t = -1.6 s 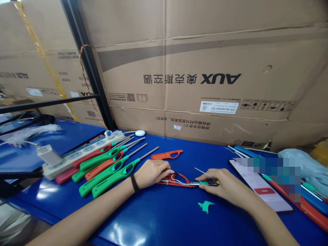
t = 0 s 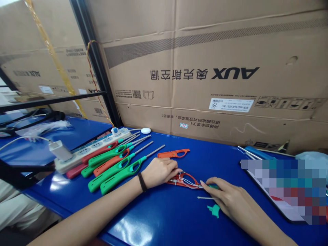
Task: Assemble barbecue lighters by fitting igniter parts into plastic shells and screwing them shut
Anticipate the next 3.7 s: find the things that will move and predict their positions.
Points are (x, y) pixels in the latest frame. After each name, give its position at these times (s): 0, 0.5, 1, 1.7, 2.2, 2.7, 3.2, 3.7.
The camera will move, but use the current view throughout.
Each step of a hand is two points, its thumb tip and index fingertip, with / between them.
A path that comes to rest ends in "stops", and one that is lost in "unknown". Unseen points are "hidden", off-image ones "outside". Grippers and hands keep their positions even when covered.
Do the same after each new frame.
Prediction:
small screwdriver with yellow and black handle: (210, 198) (210, 188) (210, 190) (226, 183) (229, 197) (205, 178) (201, 179) (200, 179)
green plastic trigger piece: (214, 210) (214, 210) (214, 210) (214, 210) (210, 199) (189, 176) (186, 176) (186, 175)
right hand: (218, 193)/(199, 186) (213, 185)/(200, 181) (215, 188)/(198, 182) (215, 191)/(209, 182) (215, 205)/(212, 200) (196, 180)/(190, 174) (192, 180)/(188, 173) (192, 179)/(187, 172)

